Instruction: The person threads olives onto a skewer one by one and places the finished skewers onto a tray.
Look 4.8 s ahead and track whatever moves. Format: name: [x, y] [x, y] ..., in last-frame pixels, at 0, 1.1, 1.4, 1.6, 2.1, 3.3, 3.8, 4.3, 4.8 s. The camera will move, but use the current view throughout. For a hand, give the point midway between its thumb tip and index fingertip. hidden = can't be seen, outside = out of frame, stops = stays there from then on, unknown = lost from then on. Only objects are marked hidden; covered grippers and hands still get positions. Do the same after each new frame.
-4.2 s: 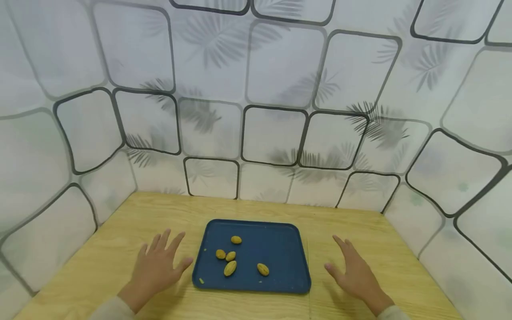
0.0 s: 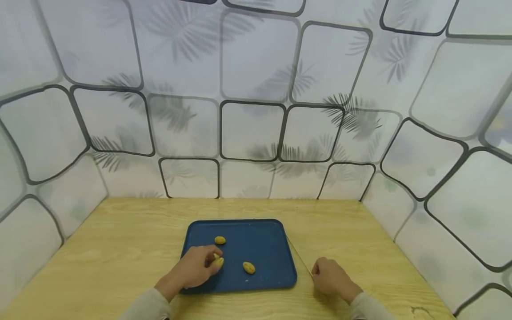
wooden skewer: [305, 266] [306, 258] [296, 248] [289, 247] [285, 244] [254, 252] stops
yellow olive: [218, 263] [219, 246] [220, 235] [222, 232] [219, 228] [215, 222] [213, 222] [211, 226] [211, 227]
left hand: [222, 262] [223, 243] [225, 231] [226, 228] [223, 223] [214, 216] [211, 216] stops
right hand: [315, 276] [313, 268] [308, 265] [304, 268] [299, 266] [284, 281] [281, 280] [283, 274] [286, 275]

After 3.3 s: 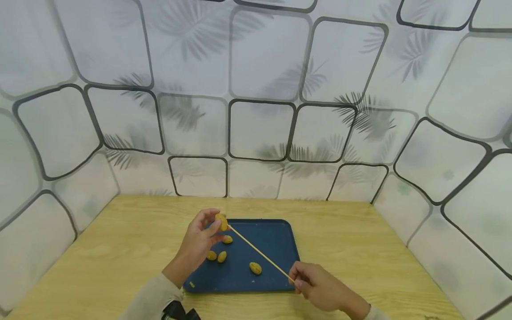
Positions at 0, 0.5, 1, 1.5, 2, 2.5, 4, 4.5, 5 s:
yellow olive: [222, 221] [220, 222] [218, 225] [218, 226] [217, 227] [217, 226] [220, 230] [221, 233] [220, 238]
left hand: [221, 216] [218, 216] [218, 218] [217, 219] [217, 219] [217, 219] [221, 222] [223, 226] [224, 231]
right hand: [291, 284] [288, 282] [290, 276] [293, 278] [291, 276] [290, 275] [288, 274] stops

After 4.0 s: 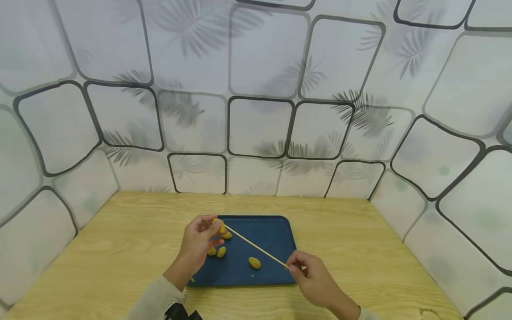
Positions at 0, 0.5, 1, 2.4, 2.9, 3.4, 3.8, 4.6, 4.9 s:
wooden skewer: [255, 246] [255, 246] [255, 248] [267, 236] [251, 236] [249, 238] [248, 241] [250, 239] [245, 235]
yellow olive: [219, 226] [221, 229] [220, 233] [189, 197] [213, 208] [213, 211] [218, 218] [225, 225] [231, 230]
left hand: [220, 218] [222, 222] [223, 227] [200, 191] [211, 200] [212, 206] [218, 212] [226, 219] [232, 224]
right hand: [287, 269] [284, 268] [284, 269] [288, 262] [280, 265] [281, 267] [278, 271] [275, 263] [275, 259]

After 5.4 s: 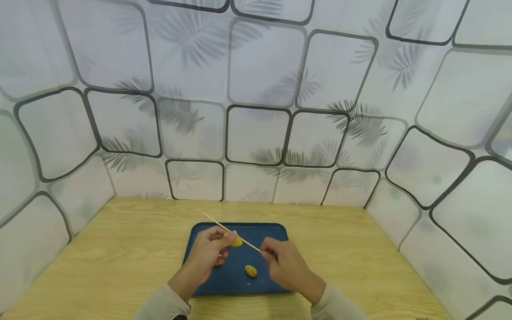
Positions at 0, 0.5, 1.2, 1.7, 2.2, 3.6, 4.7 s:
wooden skewer: [236, 236] [226, 227] [228, 222] [225, 227] [221, 226] [235, 227] [256, 223]
yellow olive: [234, 240] [232, 234] [233, 230] [239, 238] [240, 240] [252, 243] [275, 243]
left hand: [237, 234] [233, 228] [234, 225] [240, 233] [243, 235] [251, 237] [256, 270]
right hand: [263, 255] [254, 247] [263, 252] [263, 253] [256, 251] [263, 252] [286, 252]

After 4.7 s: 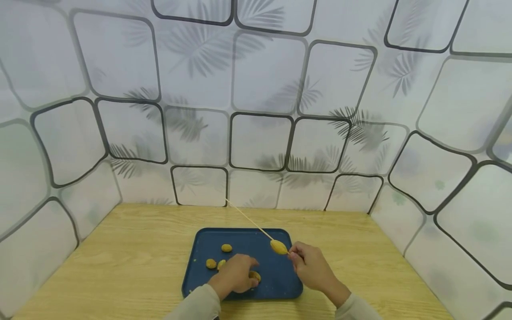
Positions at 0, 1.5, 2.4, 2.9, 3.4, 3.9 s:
wooden skewer: [259, 228] [260, 229] [255, 248] stops
yellow olive: [278, 247] [281, 251] [279, 266] [280, 270] stops
yellow olive: [255, 276] [236, 242] [213, 224] [209, 221] [211, 225] [213, 228]
left hand: [259, 274] [240, 240] [211, 219] [209, 214] [210, 220] [214, 223]
right hand: [289, 257] [291, 260] [289, 273] stops

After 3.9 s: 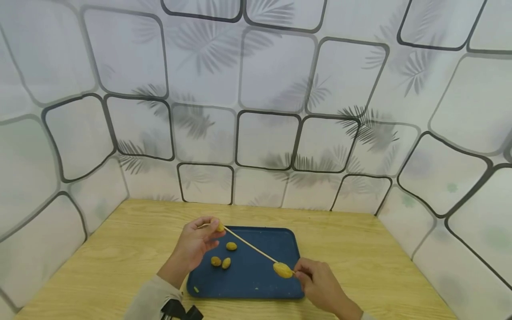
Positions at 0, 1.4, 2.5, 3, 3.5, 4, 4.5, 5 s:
wooden skewer: [257, 250] [242, 240] [238, 234] [238, 236] [238, 234] [240, 234] stops
yellow olive: [283, 270] [267, 261] [260, 256] [260, 256] [260, 255] stops
yellow olive: [219, 227] [235, 238] [243, 242] [245, 243] [247, 243] stops
left hand: [220, 221] [237, 232] [245, 236] [248, 238] [250, 238] [252, 238] [254, 238] [252, 233]
right hand: [295, 275] [278, 265] [272, 261] [273, 262] [272, 261] [273, 260] [274, 260] [266, 257]

